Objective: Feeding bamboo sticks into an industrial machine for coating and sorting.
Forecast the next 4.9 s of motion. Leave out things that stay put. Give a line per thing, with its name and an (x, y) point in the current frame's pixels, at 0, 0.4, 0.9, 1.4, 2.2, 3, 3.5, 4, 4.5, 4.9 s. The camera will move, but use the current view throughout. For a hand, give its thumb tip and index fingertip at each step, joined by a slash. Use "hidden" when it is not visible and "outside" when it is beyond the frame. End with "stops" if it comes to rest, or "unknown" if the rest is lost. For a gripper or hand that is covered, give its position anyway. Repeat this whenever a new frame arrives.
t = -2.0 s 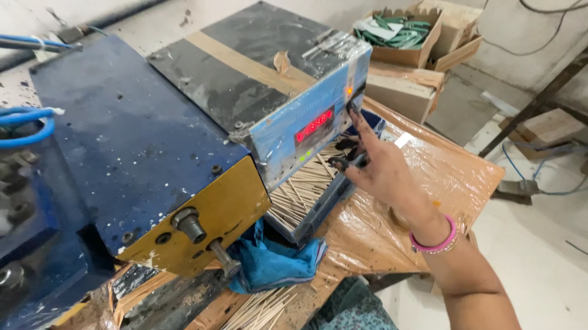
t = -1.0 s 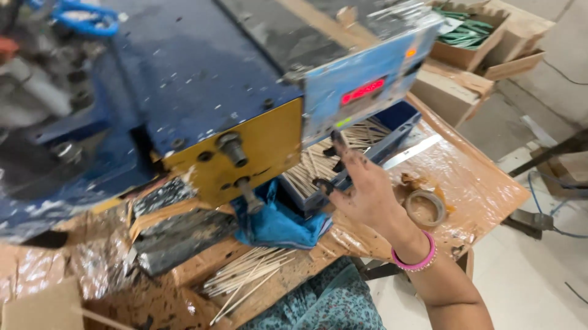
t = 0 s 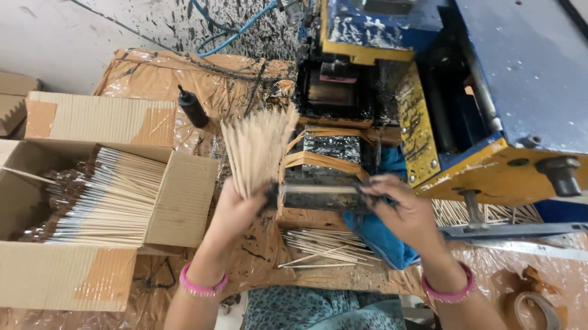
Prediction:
bundle of bamboo sticks: (255, 154) (256, 109) (249, 116) (308, 231) (257, 105) (306, 214) (252, 94) (248, 110) (312, 224) (242, 95)
bamboo stick: (320, 189) (325, 145) (322, 147) hidden hidden hidden hidden hidden hidden hidden
bamboo stick: hidden hidden hidden (357, 223) (305, 146) hidden hidden hidden hidden hidden
bamboo stick: hidden hidden hidden hidden hidden (339, 214) (316, 137) (324, 146) hidden hidden
bamboo stick: hidden hidden hidden hidden hidden hidden hidden hidden (341, 214) (311, 138)
left hand: (263, 194)/(273, 186) (282, 141)/(283, 140) (273, 155)/(278, 152) (281, 230)/(275, 228) (281, 142)/(285, 139) (281, 223)/(284, 220) (275, 130)/(277, 132) (271, 148)/(273, 151) (281, 224)/(281, 222) (262, 135)/(268, 129)
right hand: (372, 200)/(363, 187) (373, 171)/(365, 150) (383, 170)/(375, 158) (390, 228)/(393, 209) (373, 178)/(374, 175) (381, 220)/(381, 209) (366, 163)/(354, 141) (383, 174)/(380, 163) (387, 217)/(383, 203) (362, 164)/(347, 148)

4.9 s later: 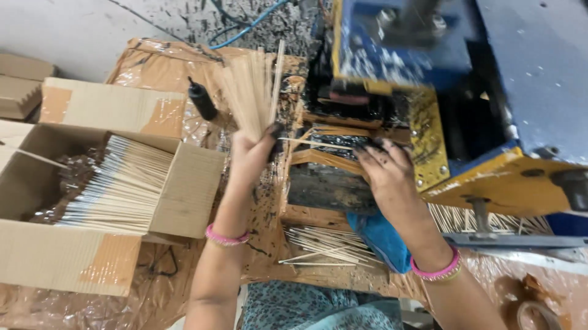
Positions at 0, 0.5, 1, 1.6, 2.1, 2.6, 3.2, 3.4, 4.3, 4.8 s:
bundle of bamboo sticks: (253, 99) (273, 99) (243, 194) (261, 106) (265, 111) (236, 223) (263, 97) (271, 93) (324, 231) (261, 103)
bamboo stick: hidden hidden hidden hidden hidden hidden hidden hidden (371, 226) (325, 140)
left hand: (272, 139)/(278, 134) (292, 136)/(295, 138) (263, 211)/(265, 209) (276, 141)/(277, 145) (281, 145)/(283, 147) (251, 234)/(256, 231) (283, 133)/(286, 136) (286, 132)/(288, 134) (301, 239)/(297, 235) (283, 135)/(284, 135)
right hand: (373, 172)/(359, 155) (381, 169)/(381, 161) (431, 219)/(442, 208) (371, 166)/(358, 152) (381, 168)/(375, 157) (409, 230)/(417, 208) (373, 164)/(356, 144) (378, 172)/(366, 149) (390, 233)/(387, 214) (374, 165)/(356, 144)

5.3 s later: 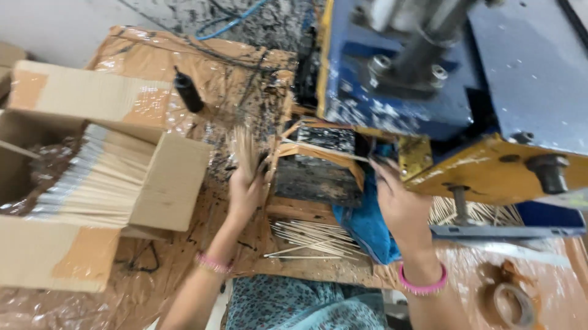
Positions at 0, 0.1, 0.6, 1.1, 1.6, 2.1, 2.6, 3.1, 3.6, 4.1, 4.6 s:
bundle of bamboo sticks: (245, 154) (228, 185) (295, 211) (263, 99) (231, 133) (305, 215) (265, 99) (239, 151) (297, 236) (261, 94) (242, 125)
bamboo stick: (329, 151) (379, 155) hidden hidden hidden hidden hidden hidden hidden hidden hidden
bamboo stick: hidden hidden (336, 210) (326, 142) (360, 157) hidden hidden hidden hidden hidden hidden
bamboo stick: hidden hidden hidden hidden hidden (346, 218) (329, 140) hidden hidden hidden hidden
bamboo stick: hidden hidden hidden hidden hidden hidden hidden hidden (340, 223) (328, 135) (333, 150)
left hand: (256, 174)/(258, 164) (239, 205)/(240, 192) (279, 225)/(279, 225) (284, 134)/(285, 135) (252, 166)/(248, 174) (286, 228)/(295, 222) (283, 133)/(286, 135) (255, 176)/(257, 174) (273, 231)/(271, 232) (281, 131)/(279, 134) (265, 160)/(266, 167)
right hand: (382, 178)/(377, 164) (422, 200)/(422, 192) (370, 212)/(369, 201) (373, 170)/(363, 147) (403, 184)/(403, 176) (375, 222)/(377, 207) (375, 160)/(365, 146) (387, 175)/(387, 163) (368, 226)/(368, 207) (376, 157)/(361, 139) (388, 175)/(381, 162)

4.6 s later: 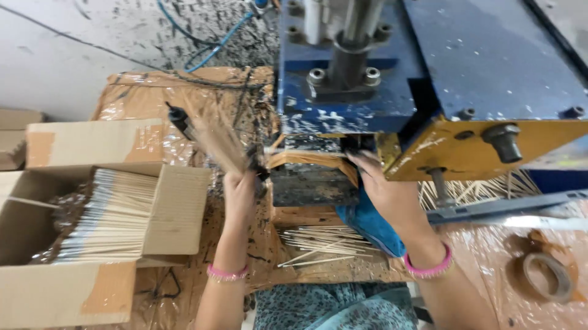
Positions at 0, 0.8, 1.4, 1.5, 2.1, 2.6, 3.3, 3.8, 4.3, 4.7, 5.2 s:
bundle of bamboo sticks: (221, 142) (219, 139) (233, 117) (237, 138) (290, 253) (226, 109) (187, 181) (288, 200) (232, 103) (214, 136) (223, 118)
bamboo stick: hidden (303, 163) (287, 140) (306, 148) hidden hidden hidden hidden hidden hidden hidden
bamboo stick: hidden hidden hidden hidden (330, 223) (298, 139) hidden hidden hidden hidden hidden
bamboo stick: hidden hidden hidden hidden hidden hidden hidden (333, 194) (288, 139) (293, 153) (297, 145)
left hand: (250, 172)/(253, 179) (242, 169)/(245, 168) (260, 143)/(265, 150) (258, 165)/(264, 168) (275, 244)/(266, 244) (252, 140)/(255, 139) (222, 195)/(226, 196) (273, 216)/(274, 218) (257, 137)/(262, 139) (247, 156)/(250, 164) (253, 143)/(256, 154)
right hand: (369, 169)/(360, 157) (343, 174)/(336, 165) (354, 156)/(355, 150) (360, 157)/(359, 153) (355, 225)/(350, 204) (345, 153)/(330, 137) (438, 192)/(438, 177) (357, 196)/(354, 185) (351, 159)/(344, 144) (349, 163)/(336, 150) (349, 157)/(335, 141)

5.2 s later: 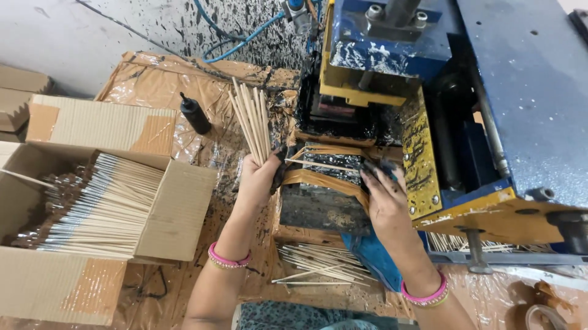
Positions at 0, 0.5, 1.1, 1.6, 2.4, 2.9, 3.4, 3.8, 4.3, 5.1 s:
bundle of bamboo sticks: (253, 126) (258, 120) (211, 223) (305, 241) (261, 117) (236, 226) (250, 111) (270, 108) (229, 216) (254, 99)
bamboo stick: hidden hidden hidden (348, 242) (321, 160) hidden hidden hidden hidden hidden
left hand: (278, 156)/(279, 167) (279, 154)/(280, 162) (230, 235)/(226, 220) (289, 247)/(292, 242) (282, 149)/(284, 160) (259, 235)/(268, 235) (267, 156)/(272, 159) (284, 144)/(288, 151) (237, 239)/(237, 226) (275, 141)/(278, 145)
right hand: (374, 188)/(363, 170) (373, 193)/(366, 171) (441, 244)/(448, 236) (378, 247)/(377, 236) (374, 180)/(370, 175) (430, 250)/(439, 236) (360, 184)/(349, 171) (374, 186)/(368, 172) (437, 231)/(434, 220) (365, 175)/(353, 160)

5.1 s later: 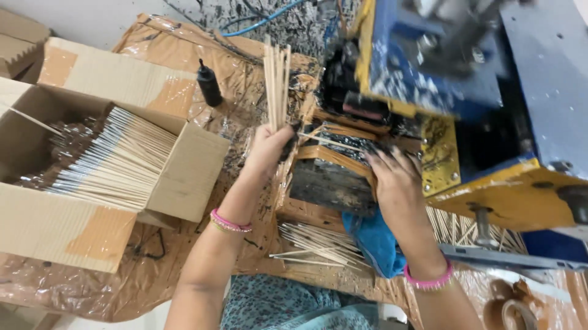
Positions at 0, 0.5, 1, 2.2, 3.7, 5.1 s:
bundle of bamboo sticks: (277, 89) (279, 100) (282, 216) (265, 174) (266, 120) (288, 97)
left hand: (291, 132)/(293, 136) (294, 137)/(295, 144) (281, 229)/(282, 230) (267, 191)/(272, 173) (279, 156)/(282, 165) (297, 133)/(300, 141)
right hand: (377, 173)/(367, 157) (383, 172)/(377, 157) (424, 255)/(439, 241) (401, 196)/(398, 188) (402, 195)/(398, 185) (383, 171)/(376, 155)

